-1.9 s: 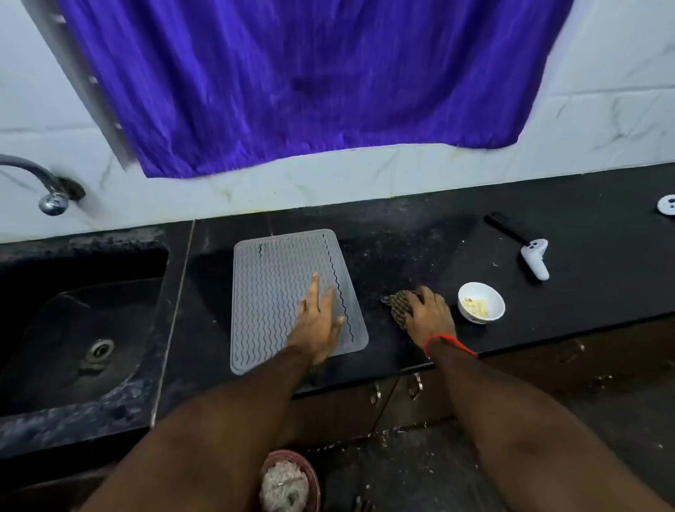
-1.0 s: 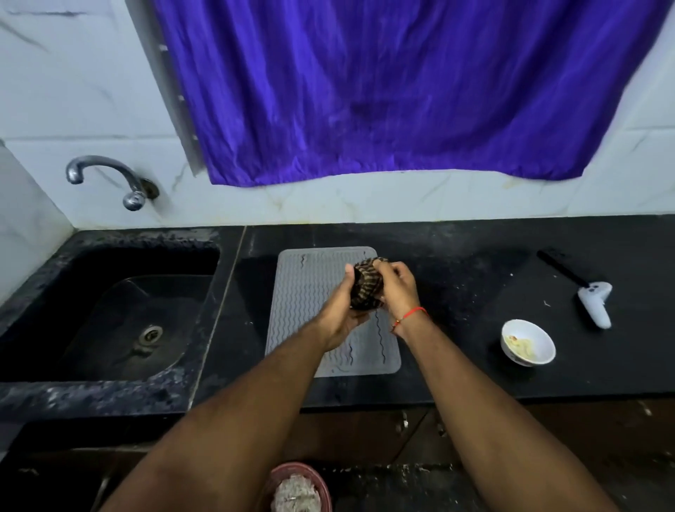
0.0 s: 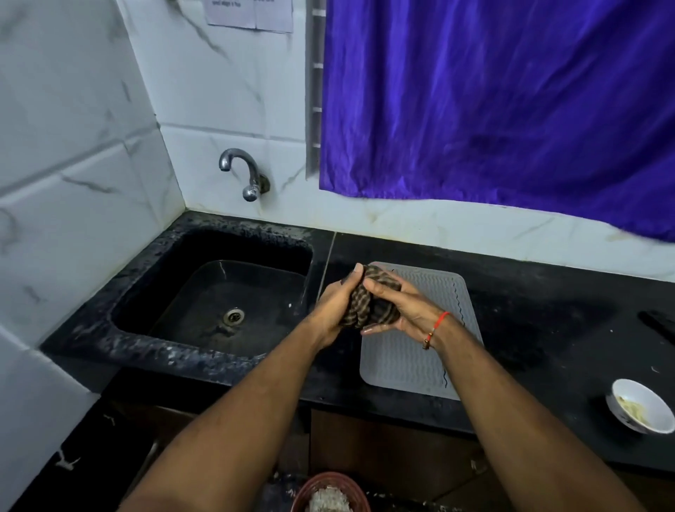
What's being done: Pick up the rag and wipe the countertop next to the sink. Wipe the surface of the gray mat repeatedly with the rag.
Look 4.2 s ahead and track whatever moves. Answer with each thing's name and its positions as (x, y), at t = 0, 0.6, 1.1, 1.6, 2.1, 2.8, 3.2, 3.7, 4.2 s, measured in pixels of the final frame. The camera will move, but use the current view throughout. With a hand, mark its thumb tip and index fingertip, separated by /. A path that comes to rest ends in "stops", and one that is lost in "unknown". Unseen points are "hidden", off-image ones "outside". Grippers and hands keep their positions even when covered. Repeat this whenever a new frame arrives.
brown checkered rag: (371, 300) (405, 309) (389, 345) (383, 346) (376, 349) (372, 360) (376, 294) (370, 280) (380, 333)
left hand: (362, 266)/(377, 282) (337, 328)/(340, 332) (361, 356)/(360, 353) (371, 368)/(335, 341) (375, 372)/(335, 334) (368, 375)/(332, 333) (376, 374)/(334, 335) (373, 374)/(336, 337) (378, 370)/(331, 337)
right hand: (363, 287)/(361, 273) (409, 307)/(407, 296) (391, 361)/(377, 339) (399, 362)/(381, 349) (390, 352)/(375, 356) (382, 368)/(366, 368) (390, 300)/(377, 296) (379, 287)/(367, 289) (391, 336)/(381, 338)

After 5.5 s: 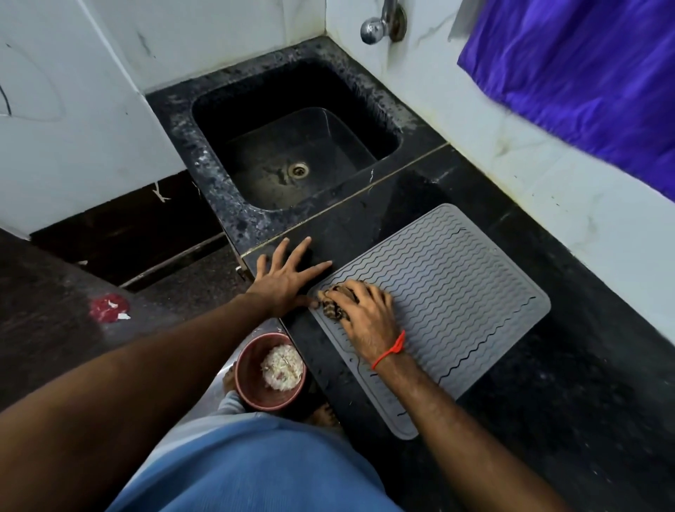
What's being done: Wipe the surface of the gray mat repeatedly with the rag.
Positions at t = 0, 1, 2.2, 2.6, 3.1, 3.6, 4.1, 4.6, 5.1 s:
brown checkered rag: (335, 301) (338, 308) (401, 251) (447, 214) (360, 293) (451, 229) (368, 293) (449, 238) (349, 332)
left hand: (317, 301)/(329, 260) (316, 303)/(325, 254) (320, 308)/(321, 245) (318, 306)/(320, 245) (318, 307)/(321, 245) (318, 305)/(319, 247) (317, 306)/(322, 248) (316, 305)/(336, 262) (317, 313)/(336, 267)
right hand: (343, 324)/(331, 294) (347, 314)/(336, 302) (407, 266)/(400, 253) (453, 222)/(447, 209) (367, 306)/(361, 296) (458, 242)/(450, 225) (385, 300)/(376, 288) (454, 251)/(448, 234) (364, 335)/(359, 327)

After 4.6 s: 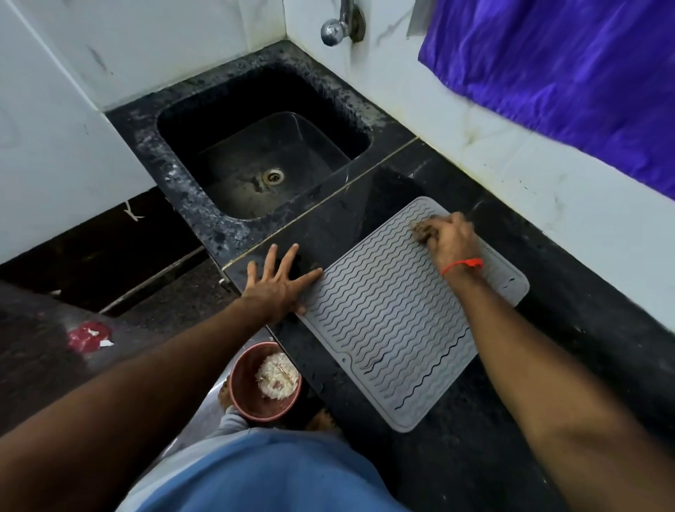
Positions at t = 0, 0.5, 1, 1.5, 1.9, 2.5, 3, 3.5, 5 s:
brown checkered rag: (427, 230) (339, 333) (451, 249) (329, 317) (387, 269) (430, 209) (345, 279) (441, 203) (328, 327)
left hand: (303, 310)/(319, 265) (305, 318)/(320, 270) (305, 320)/(318, 270) (304, 320)/(326, 265) (306, 319)/(326, 267) (305, 320)/(326, 267) (304, 316)/(309, 262) (305, 318)/(311, 260) (339, 355)/(316, 276)
right hand: (433, 242)/(426, 226) (353, 335)/(347, 327) (472, 256)/(460, 243) (343, 319)/(340, 313) (401, 271)/(395, 263) (439, 215)/(431, 204) (361, 281)/(352, 270) (453, 204)/(446, 198) (337, 342)/(329, 321)

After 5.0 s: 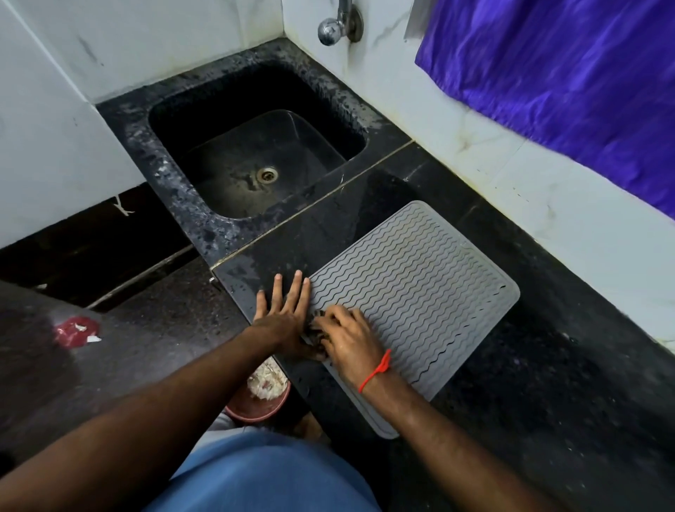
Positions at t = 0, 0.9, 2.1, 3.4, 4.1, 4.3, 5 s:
brown checkered rag: (316, 331) (442, 226) (448, 236) (411, 267) (341, 355) (343, 351) (460, 255)
left hand: (327, 360)/(305, 279) (325, 362)/(305, 280) (324, 359)/(304, 278) (325, 359)/(303, 280) (337, 374)/(311, 292) stops
right hand: (324, 347)/(317, 325) (445, 230)/(444, 224) (452, 242)/(444, 235) (416, 278)/(408, 274) (345, 366)/(338, 354) (351, 367)/(347, 356) (461, 259)/(456, 253)

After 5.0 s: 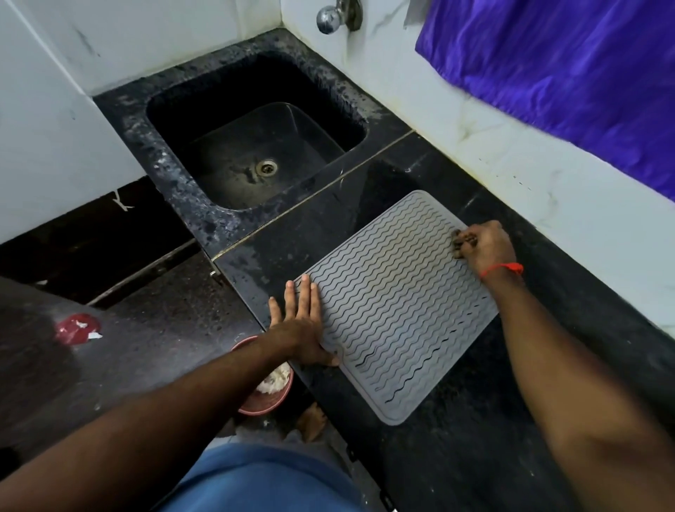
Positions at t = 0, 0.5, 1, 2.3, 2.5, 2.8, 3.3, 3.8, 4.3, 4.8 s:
brown checkered rag: (463, 243) (335, 349) (351, 347) (352, 351) (373, 335) (433, 279) (442, 259) (476, 238) (477, 227) (401, 321)
left hand: (339, 364)/(313, 283) (309, 323)/(310, 280) (307, 319)/(310, 278) (351, 363)/(322, 290) (353, 366)/(325, 290) (352, 367)/(326, 289) (366, 360)/(326, 289) (365, 364)/(326, 291) (371, 357)/(329, 289) (364, 358)/(326, 289)
right hand: (464, 247)/(458, 241) (334, 369)/(326, 363) (353, 357)/(346, 349) (359, 363)/(354, 355) (382, 350)/(377, 339) (437, 292)/(434, 284) (443, 270)/(435, 263) (476, 245)/(470, 240) (477, 231)/(473, 227) (405, 330)/(402, 304)

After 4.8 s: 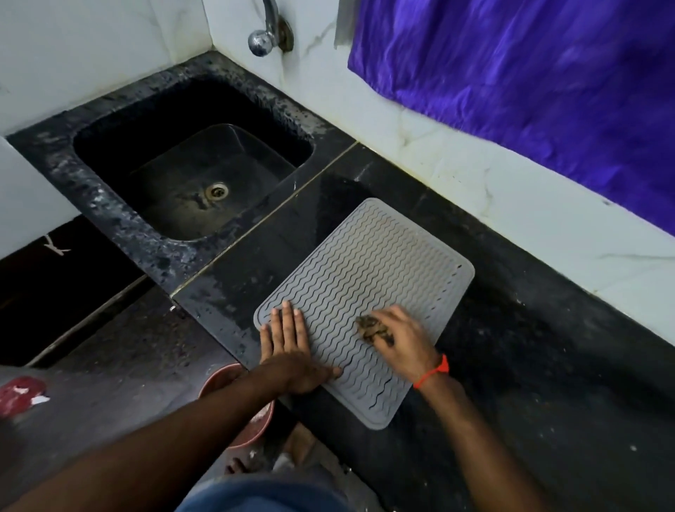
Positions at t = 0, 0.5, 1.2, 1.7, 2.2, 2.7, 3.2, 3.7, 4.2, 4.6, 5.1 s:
brown checkered rag: (372, 328) (388, 318) (343, 371) (322, 386) (344, 388) (415, 302) (378, 343) (389, 316) (382, 333) (344, 394) (413, 305)
left hand: (342, 371)/(295, 308) (329, 361)/(293, 309) (299, 339)/(294, 306) (299, 341)/(295, 306) (340, 393)/(293, 311) (341, 399)/(294, 314) stops
right hand: (377, 336)/(371, 311) (391, 327)/(388, 315) (344, 372)/(336, 363) (324, 389)/(315, 384) (348, 397)/(340, 383) (419, 310)/(414, 299) (386, 358)/(379, 345) (394, 322)/(385, 313) (389, 344)/(382, 330) (356, 409)/(353, 396) (419, 320)/(414, 308)

